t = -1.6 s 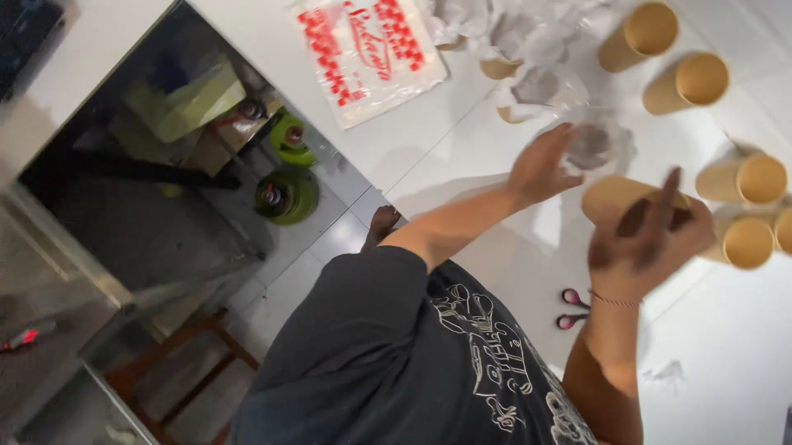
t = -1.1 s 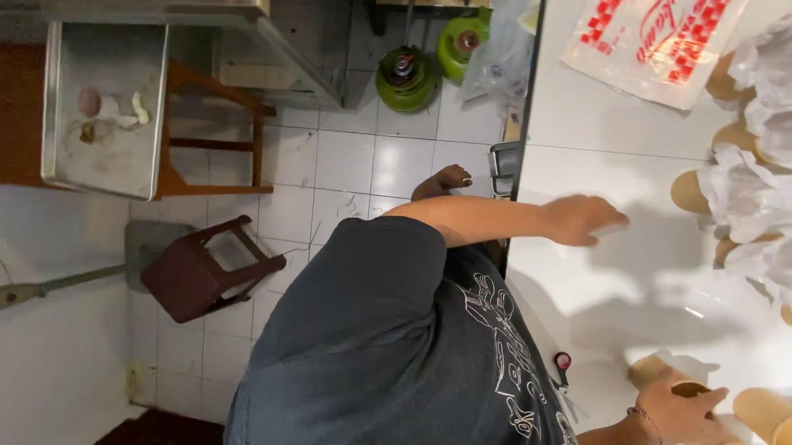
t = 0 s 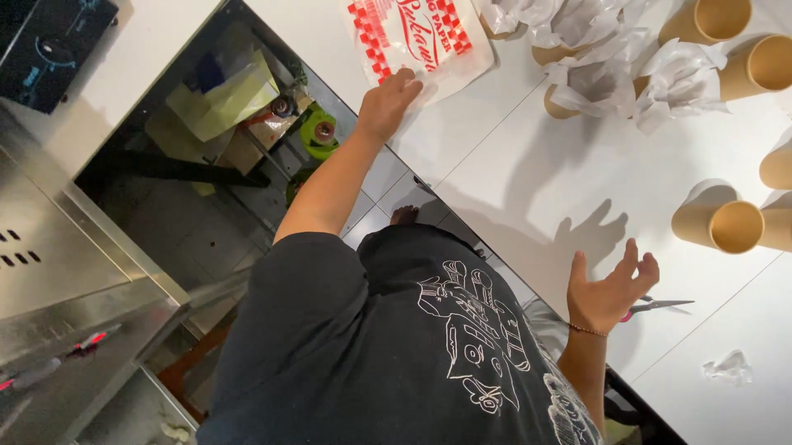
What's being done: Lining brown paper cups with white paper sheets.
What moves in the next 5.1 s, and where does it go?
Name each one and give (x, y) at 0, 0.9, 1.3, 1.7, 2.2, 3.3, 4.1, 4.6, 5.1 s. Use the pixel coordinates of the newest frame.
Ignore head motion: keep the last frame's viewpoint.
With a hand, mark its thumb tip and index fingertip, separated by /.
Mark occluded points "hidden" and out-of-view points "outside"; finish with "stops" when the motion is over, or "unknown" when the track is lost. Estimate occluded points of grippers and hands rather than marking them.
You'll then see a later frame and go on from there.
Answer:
red and white paper packet: (415, 40) (414, 26) (411, 29) (419, 39) (425, 40) (448, 68) stops
brown paper cup: (708, 19) (708, 19) hidden hidden hidden hidden (651, 237) hidden hidden
white paper sheet: hidden hidden hidden (462, 81) (477, 137) (674, 368) (740, 307) (641, 220) (599, 210)
left hand: (415, 83)/(415, 86) (412, 91)/(412, 83) (412, 78)/(409, 75) (432, 113)/(430, 106) (431, 129)/(422, 94) unknown
right hand: (582, 254)/(633, 241) (515, 225)/(560, 211) (450, 155)/(469, 144) (440, 88)/(445, 108) (538, 149)/(532, 165) (748, 442)/outside outside (727, 280)/(725, 269) (704, 257)/(741, 200)

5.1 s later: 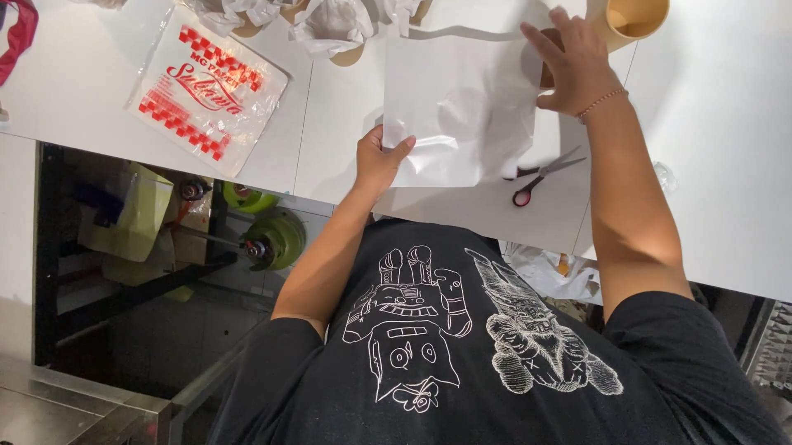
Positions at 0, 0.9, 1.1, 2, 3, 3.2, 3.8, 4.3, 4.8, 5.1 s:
red and white paper packet: (208, 90) (208, 90) (208, 90) (208, 90) (200, 92) (197, 97) (192, 104) (212, 117) (214, 103) (194, 102)
brown paper cup: (553, 56) (453, 111) (448, 107) (537, 122) (597, 113) stops
brown paper cup: hidden (436, 121) (429, 115) outside outside stops
brown paper cup: outside outside outside outside outside outside (411, 141) stops
white paper sheet: (460, 111) (432, 96) (423, 89) outside outside stops
white paper sheet: hidden hidden hidden hidden hidden hidden hidden hidden (259, 165) (405, 180)
left hand: (414, 138)/(407, 130) (443, 162)/(411, 100) (421, 120)/(419, 81) outside (253, 154)/(247, 140) (252, 141)/(248, 125) (236, 127)/(216, 138) (246, 154)/(235, 151) (247, 150)/(214, 131) (224, 128)/(219, 139)
right hand: (542, 100)/(529, 28) (438, 126)/(426, 85) (427, 123)/(423, 81) (523, 123)/(544, 63) outside outside (394, 181)/(392, 138) (256, 136)/(252, 144) (323, 139)/(306, 127) (465, 197)/(495, 172)

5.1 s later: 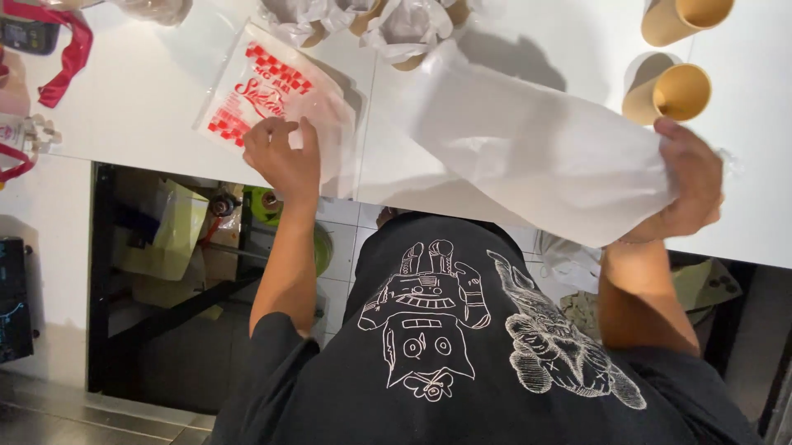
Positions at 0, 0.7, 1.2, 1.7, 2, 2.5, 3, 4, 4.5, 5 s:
brown paper cup: (668, 95) (668, 95) (668, 95) (673, 75) (520, 117) (490, 120) (577, 102) (711, 120) stops
brown paper cup: (492, 127) (492, 127) (492, 127) (492, 127) (486, 129) (476, 133) (522, 100) outside stops
brown paper cup: (684, 16) (684, 16) (684, 16) (684, 16) (684, 16) (684, 16) (684, 16) (684, 16) outside outside
white paper sheet: (544, 151) (510, 112) (508, 117) (494, 124) (471, 114) (476, 104) (527, 79) outside stops
left hand: (307, 122)/(303, 133) (471, 135)/(451, 138) (458, 147)/(453, 147) (444, 156)/(443, 160) (444, 155)/(441, 160) (495, 150)/(471, 98) (541, 112)/(525, 73) (555, 35)/outside (330, 195)/(282, 192) (315, 195)/(288, 187)
right hand: (630, 158)/(653, 133) (563, 172)/(547, 168) (619, 157)/(634, 117) (650, 78)/(699, 36) (501, 132)/(511, 84) (469, 135)/(474, 96) (556, 108)/(594, 50) (711, 65)/(784, 1) outside outside

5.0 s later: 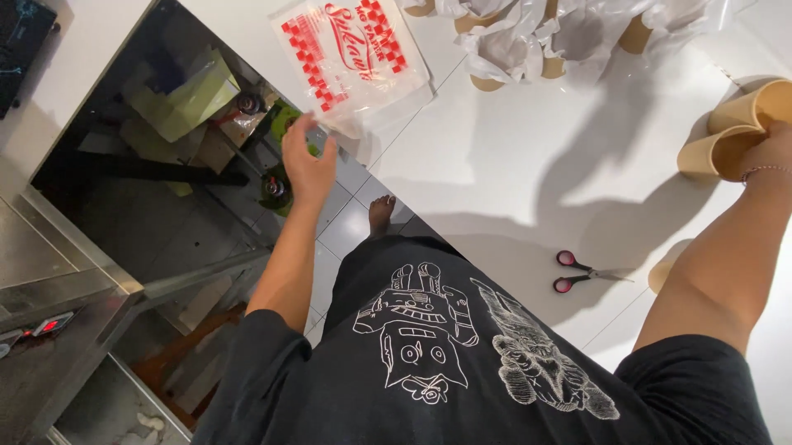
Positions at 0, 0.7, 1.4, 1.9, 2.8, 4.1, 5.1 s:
brown paper cup: (665, 272) (665, 272) (665, 272) (665, 272) (559, 210) (630, 242) (668, 255)
brown paper cup: (755, 109) (551, 154) stops
brown paper cup: (720, 155) (540, 203) (540, 203) hidden hidden (450, 180) (528, 107)
brown paper cup: (721, 169) (594, 185) (545, 214) stops
white paper sheet: hidden hidden (428, 168) (543, 216) (535, 198) (455, 173) (530, 103)
left hand: (331, 138)/(313, 116) (363, 122)/(366, 129) (438, 228)/(438, 196) (501, 200)/(500, 189) (497, 191)/(490, 184) (452, 206)/(441, 155) (370, 122)/(371, 115)
right hand: (758, 119)/(755, 125) (546, 191)/(585, 155) (475, 198)/(475, 166) (610, 233)/(609, 234) (544, 211)/(584, 179) (632, 243)/(718, 220) (636, 217)/(695, 225)

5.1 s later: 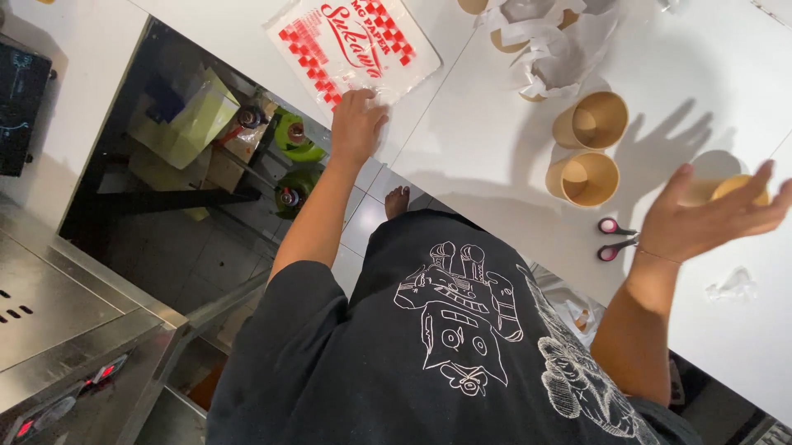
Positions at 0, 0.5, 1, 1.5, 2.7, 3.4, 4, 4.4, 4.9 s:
red and white paper packet: (354, 52) (345, 43) (328, 35) (313, 29) (319, 38) (333, 35) (338, 18) stops
brown paper cup: (728, 194) (728, 194) (728, 194) (728, 194) (728, 194) (728, 194) (728, 194) (728, 194) (696, 177)
white paper sheet: hidden hidden hidden (350, 73) (328, 86) (312, 102) (530, 151) (602, 174) (596, 182)
left hand: (383, 113)/(383, 105) (370, 101)/(373, 96) (329, 75)/(340, 73) (309, 54)/(321, 50) (309, 95)/(305, 105) (322, 84)/(304, 91) (478, 134)/(475, 136) (540, 185)/(528, 165) (536, 191)/(527, 178)
right hand: (691, 165)/(765, 163) (415, 149)/(416, 140) (345, 113)/(346, 107) (331, 103)/(330, 105) (325, 110)/(334, 103) (302, 144)/(317, 154) (560, 239)/(557, 235) (629, 253)/(633, 248) (709, 192)/(761, 161)

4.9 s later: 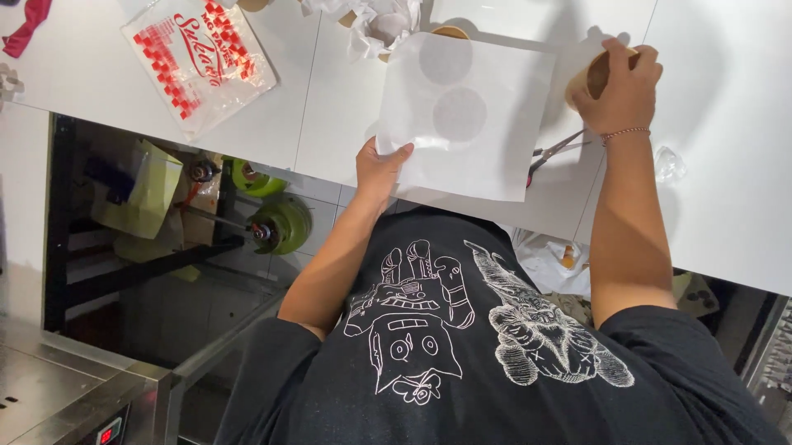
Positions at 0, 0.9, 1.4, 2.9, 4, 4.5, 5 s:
red and white paper packet: (198, 59) (198, 59) (198, 59) (189, 60) (188, 55) (188, 70) (141, 53)
brown paper cup: (600, 79) (454, 116) (431, 131) (566, 93) stops
brown paper cup: (459, 115) (433, 126) (371, 137) hidden hidden hidden hidden
white paper sheet: (464, 117) (433, 91) (363, 130) hidden hidden hidden hidden
white paper sheet: hidden hidden hidden hidden hidden (130, 118) (265, 124)
left hand: (411, 146)/(404, 137) (435, 162)/(406, 108) (388, 155)/(340, 111) (211, 118)/(209, 117) (204, 113)/(196, 110) (173, 103)/(165, 94) (176, 105)/(170, 103)
right hand: (579, 89)/(607, 39) (425, 132)/(425, 85) (393, 140)/(413, 72) (237, 130)/(234, 128) (224, 110)/(238, 113) (149, 147)/(173, 148) (326, 139)/(339, 142)

